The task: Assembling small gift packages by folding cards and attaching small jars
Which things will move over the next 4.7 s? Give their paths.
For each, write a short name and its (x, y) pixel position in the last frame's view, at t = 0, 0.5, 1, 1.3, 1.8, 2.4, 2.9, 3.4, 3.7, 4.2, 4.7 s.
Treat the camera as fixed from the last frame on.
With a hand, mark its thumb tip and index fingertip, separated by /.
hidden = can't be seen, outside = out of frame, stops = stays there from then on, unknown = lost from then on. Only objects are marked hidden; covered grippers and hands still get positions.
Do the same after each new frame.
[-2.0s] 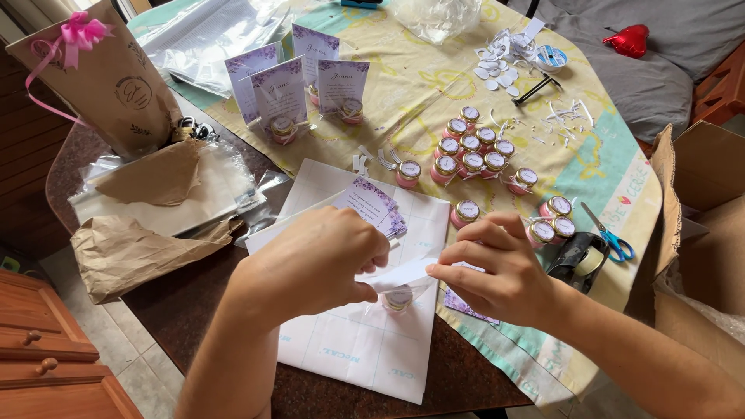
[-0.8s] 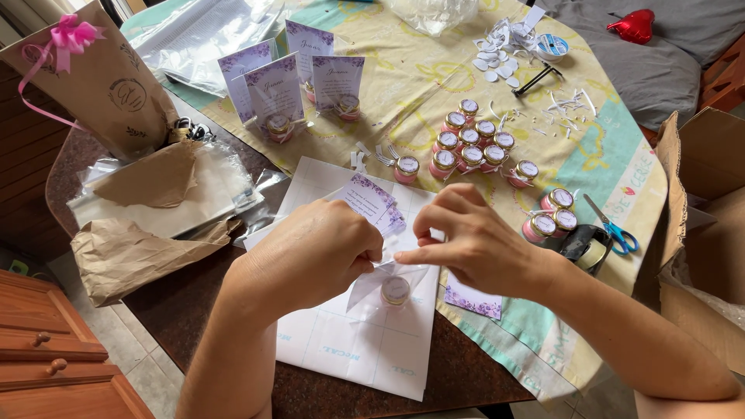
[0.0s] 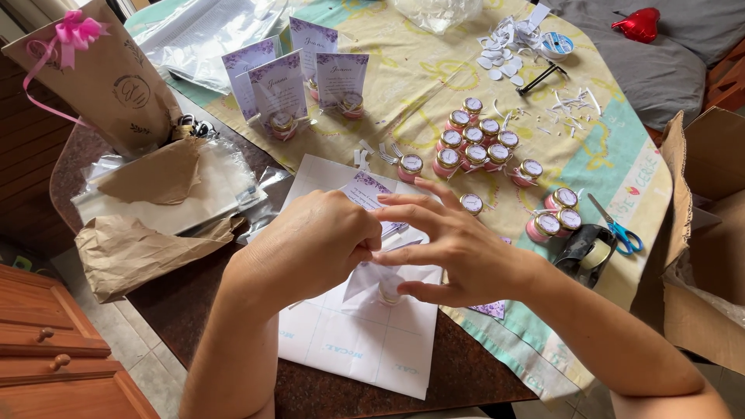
clear gift bag with floral card and small jar: (383, 283) (380, 279) (379, 275) (371, 276) (368, 270) (371, 271) (367, 269) (361, 266) stops
blue-handled scissors: (617, 228) (617, 228) (617, 228) (617, 228) (617, 228) (617, 228) (617, 228) (617, 228) (617, 228) (617, 226) (661, 297)
left hand: (366, 245)/(358, 261) (356, 277)/(356, 221) (340, 261)/(347, 255) (345, 251)/(350, 247) (334, 251)/(338, 247) (354, 265)/(368, 245) (331, 260)/(342, 254) (471, 333)/(477, 318) (579, 295)/(553, 312) (566, 304)/(560, 312) (565, 306)/(562, 316)
right hand: (397, 289)/(369, 265) (408, 289)/(385, 247) (413, 253)/(418, 256) (399, 257)/(395, 256) (420, 232)/(416, 227) (398, 254)/(389, 239) (406, 243)/(404, 244) (657, 294)/(658, 291) (587, 318)/(591, 307) (616, 241)/(624, 238) (676, 318)/(653, 326)

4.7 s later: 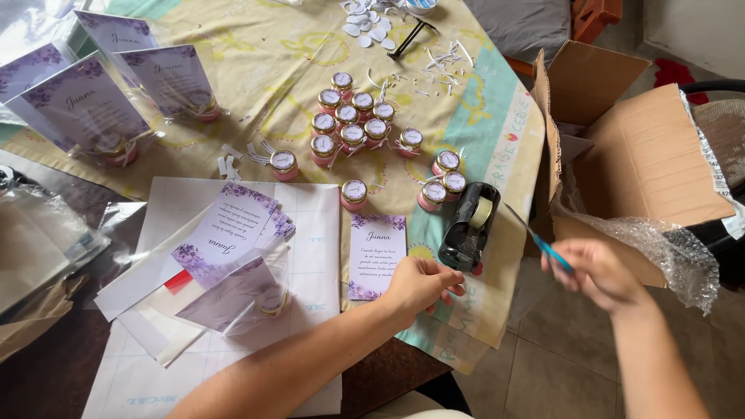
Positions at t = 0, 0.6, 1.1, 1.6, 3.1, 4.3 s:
clear gift bag with floral card and small jar: (237, 298) (237, 298) (237, 298) (237, 298) (237, 298) (249, 285)
blue-handled scissors: (542, 243) (518, 273) (512, 273) (491, 272) (466, 317) (460, 333)
left hand: (462, 275)/(460, 286) (475, 273)/(473, 276) (459, 285)/(457, 293) (458, 281)/(457, 293) (400, 339)/(398, 348) (222, 356)/(215, 325)
right hand: (560, 257)/(546, 267) (527, 292)/(504, 308) (514, 296)/(501, 311) (494, 290)/(488, 295) (439, 336)/(436, 332) (283, 316)/(285, 210)

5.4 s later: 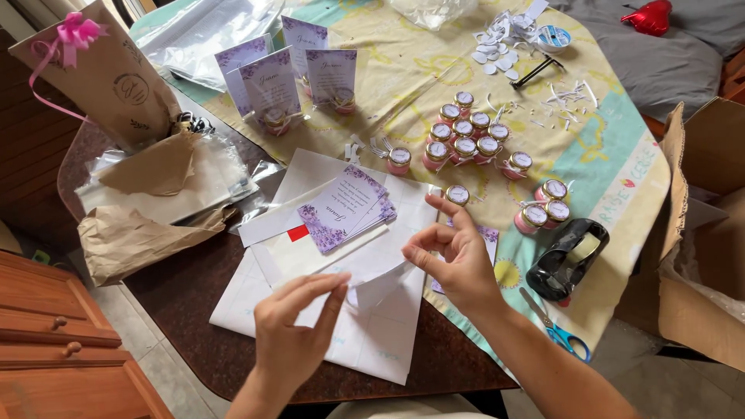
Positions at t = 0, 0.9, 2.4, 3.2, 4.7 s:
clear gift bag with floral card and small jar: (377, 283) (387, 278) (386, 276) (389, 278) (355, 302)
left hand: (343, 290)/(346, 277) (355, 299)/(369, 292) (353, 294)/(404, 257) (359, 293)/(410, 258) (332, 288)/(350, 275)
right hand: (405, 250)/(428, 199) (426, 248)/(436, 185) (393, 288)/(396, 283) (386, 278)/(400, 291) (392, 315)/(394, 274)

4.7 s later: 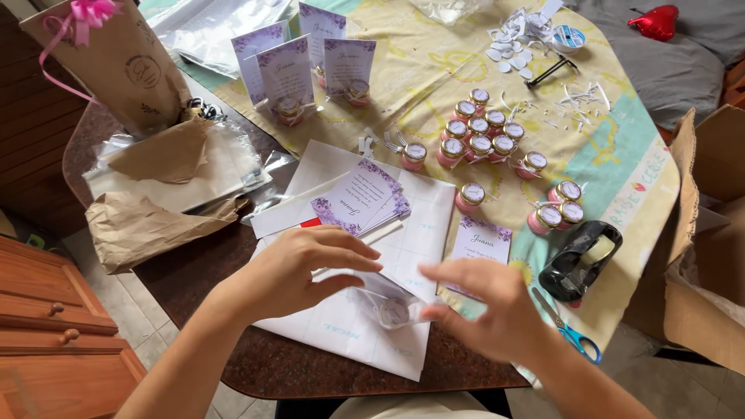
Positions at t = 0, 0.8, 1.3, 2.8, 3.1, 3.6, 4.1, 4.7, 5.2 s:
clear gift bag with floral card and small jar: (388, 299) (419, 111) (391, 48) stops
small clear cellophane bag: (270, 179) (270, 179) (270, 179) (270, 179) (270, 179) (287, 196) (433, 228) (414, 253) (419, 266)
left hand: (365, 284)/(383, 271) (324, 198)/(328, 193) (338, 203)/(338, 199) (362, 247)/(342, 195) (339, 214)/(319, 175) (302, 191)/(303, 189) (459, 279)/(449, 233) (406, 234)/(398, 229) (413, 256)/(405, 240)
right hand: (423, 313)/(425, 271) (474, 80)/(474, 77) (420, 26)/(419, 32) (482, 326)/(480, 318) (485, 323)/(482, 320) (486, 321)/(482, 316) (438, 234)/(422, 231) (428, 241)/(435, 209) (428, 264)/(435, 247)

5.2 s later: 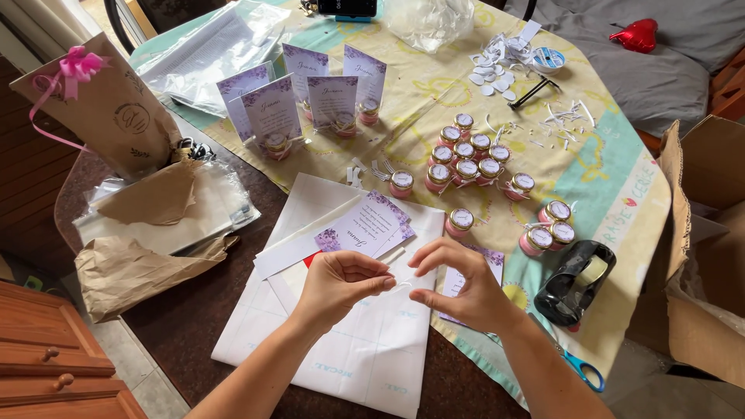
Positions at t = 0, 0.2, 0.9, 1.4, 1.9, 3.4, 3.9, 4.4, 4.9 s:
blue-handled scissors: (569, 357) (569, 357) (569, 357) (582, 366) (499, 245) (544, 169) (615, 236) (610, 238) (595, 246)
small pink jar with gold lid: (519, 186) (519, 186) (519, 186) (519, 186) (519, 186) (519, 186) (519, 186) (514, 183) (462, 148)
small clear cellophane bag: (400, 296) (400, 296) (387, 286) (397, 254) (407, 264) (396, 258) (384, 240) (392, 235) (394, 239)
left hand: (396, 284)/(388, 268) (394, 282)/(392, 245) (380, 270)/(384, 266) (389, 236)/(383, 242) (401, 256)/(397, 261) (394, 240)/(385, 246) (375, 225)/(375, 228) (385, 229)/(374, 235) (390, 229)/(381, 236)
right hand: (408, 294)/(415, 276) (407, 294)/(408, 294) (583, 331)/(589, 318) (590, 383)/(607, 360) (528, 252)/(520, 211) (602, 162)/(616, 135) (642, 239)/(656, 236) (508, 190)/(527, 187) (481, 184)/(490, 135)

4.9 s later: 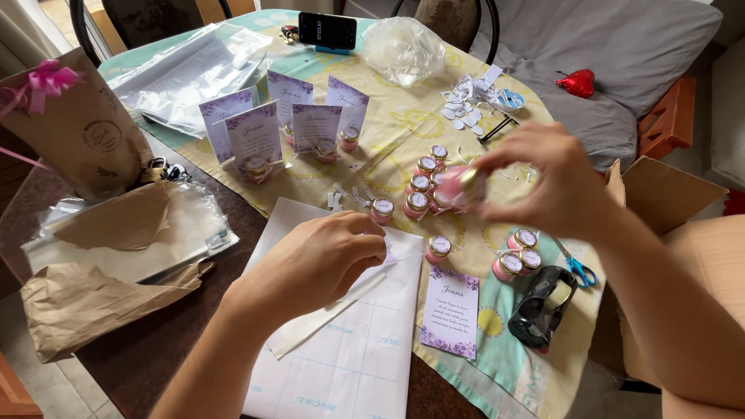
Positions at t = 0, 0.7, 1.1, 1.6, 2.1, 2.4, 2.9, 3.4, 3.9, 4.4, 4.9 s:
small pink jar with gold lid: (461, 187) (407, 256) (411, 260) (417, 297) (419, 294) (413, 277) (378, 274) (378, 277) (375, 280) (368, 293) (378, 312)
small clear cellophane bag: (387, 268) (390, 276) (394, 278) (394, 292) (394, 295) (385, 286) (370, 284) (370, 293) (371, 302) (373, 311) (378, 313)
left hand: (383, 258)/(374, 265) (382, 275)/(388, 277) (395, 276)/(391, 281) (400, 259)/(395, 261) (419, 266)/(417, 257) (391, 305)/(389, 263) (369, 270)/(379, 271) (367, 274)/(378, 271) (368, 272)/(379, 270) (380, 290)/(376, 274) (375, 282)/(388, 280)
right hand: (466, 216)/(474, 172) (411, 263)/(411, 239) (389, 256)/(400, 242) (406, 288)/(398, 265) (397, 282)/(404, 269) (396, 270)/(396, 253) (375, 228)/(369, 245) (391, 269)/(388, 265) (384, 272)/(374, 259) (372, 275)/(369, 277) (379, 294)/(380, 299)

